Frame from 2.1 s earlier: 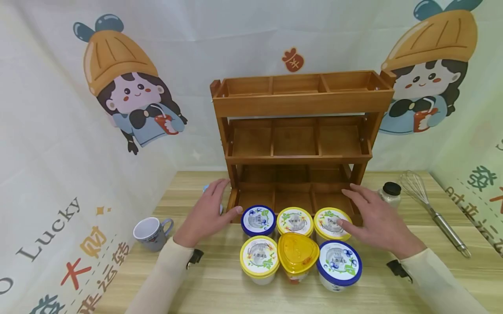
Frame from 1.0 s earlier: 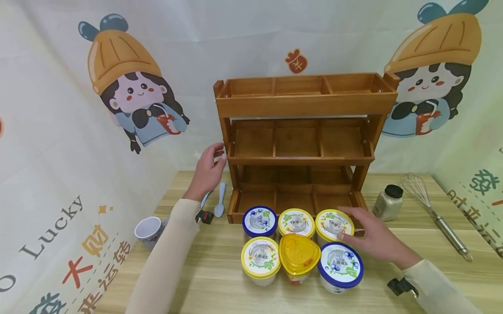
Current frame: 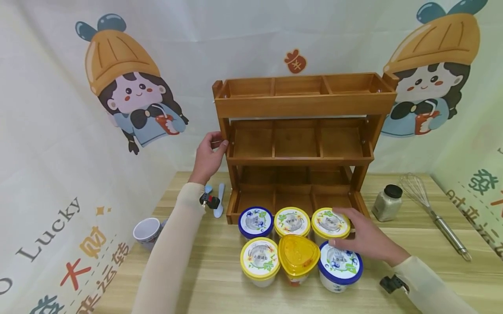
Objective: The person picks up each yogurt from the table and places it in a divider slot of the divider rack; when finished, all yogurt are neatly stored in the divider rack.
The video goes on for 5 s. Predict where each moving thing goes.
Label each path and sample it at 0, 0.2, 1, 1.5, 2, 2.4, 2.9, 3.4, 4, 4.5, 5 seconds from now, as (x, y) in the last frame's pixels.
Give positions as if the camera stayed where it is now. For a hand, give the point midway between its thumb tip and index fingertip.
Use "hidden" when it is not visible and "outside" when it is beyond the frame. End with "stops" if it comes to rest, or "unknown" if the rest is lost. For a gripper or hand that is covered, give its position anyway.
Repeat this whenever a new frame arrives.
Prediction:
round yogurt cup with yellow-rimmed lid: (330, 226) (329, 226) (328, 224) (333, 219) (338, 200) (338, 191) (334, 196) (332, 199) stops
right hand: (319, 220) (317, 220) (316, 217) (320, 211) (326, 193) (326, 185) (323, 190) (322, 195) (327, 194) (330, 201) (323, 226)

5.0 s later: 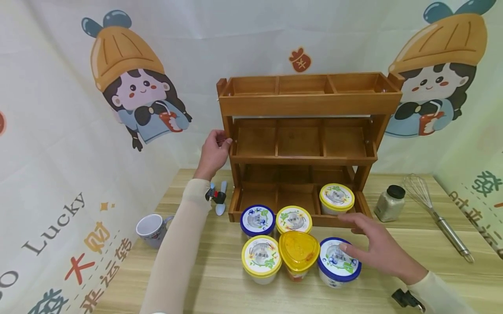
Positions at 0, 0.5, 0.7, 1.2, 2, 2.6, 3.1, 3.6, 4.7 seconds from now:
round yogurt cup with blue-rimmed lid: (339, 263) (339, 262) (338, 263) (338, 262) (340, 259) (347, 243) (341, 219) (329, 198) (301, 188)
right hand: (325, 225) (320, 248) (320, 250) (323, 249) (325, 247) (332, 232) (328, 210) (316, 191) (293, 182)

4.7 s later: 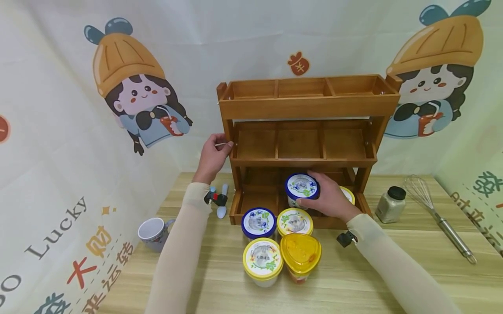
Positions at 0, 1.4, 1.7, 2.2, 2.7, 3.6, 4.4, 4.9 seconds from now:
round yogurt cup with yellow-rimmed lid: (294, 223) (294, 223) (294, 223) (294, 223) (294, 223) (294, 223) (305, 216) (297, 205)
right hand: (294, 184) (286, 189) (289, 188) (294, 199) (296, 211) (291, 219) (300, 209) (294, 198)

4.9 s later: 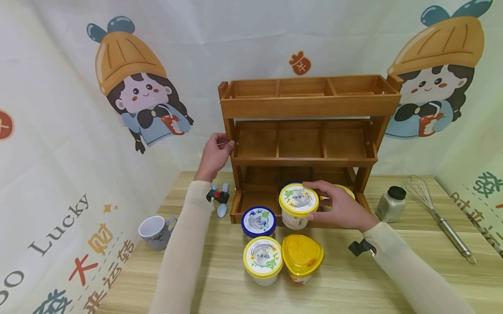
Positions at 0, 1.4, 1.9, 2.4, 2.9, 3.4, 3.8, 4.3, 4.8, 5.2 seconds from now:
round yogurt cup with yellow-rimmed lid: (298, 204) (264, 188) (256, 190) (253, 195) stops
right hand: (294, 197) (263, 183) (255, 185) (253, 190) (254, 187) (260, 186) (271, 189) (281, 202) (288, 220) (294, 237)

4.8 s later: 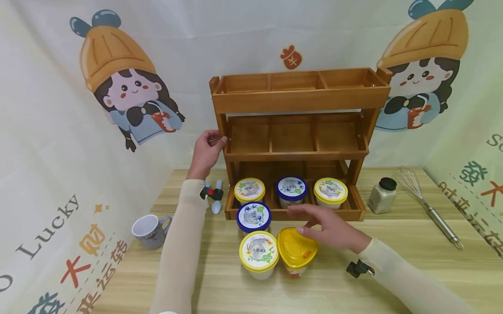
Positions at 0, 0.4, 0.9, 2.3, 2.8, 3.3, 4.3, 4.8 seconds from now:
yogurt cup with triangular yellow lid: (297, 251) (297, 251) (297, 250) (330, 185) (346, 147) (350, 131) (344, 133) (344, 133)
right hand: (283, 215) (288, 231) (288, 238) (318, 181) (334, 147) (339, 132) (332, 134) (337, 135)

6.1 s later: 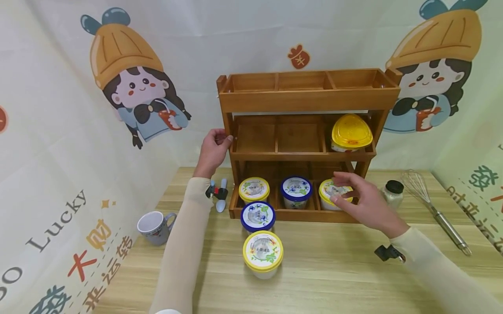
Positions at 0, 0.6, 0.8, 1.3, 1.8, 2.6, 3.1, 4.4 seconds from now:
round yogurt cup with yellow-rimmed lid: (263, 254) (263, 254) (263, 254) (263, 254) (262, 256) (269, 254) (281, 231) (300, 160)
right hand: (320, 184) (286, 209) (277, 215) (263, 233) (258, 243) (265, 243) (276, 222) (296, 158)

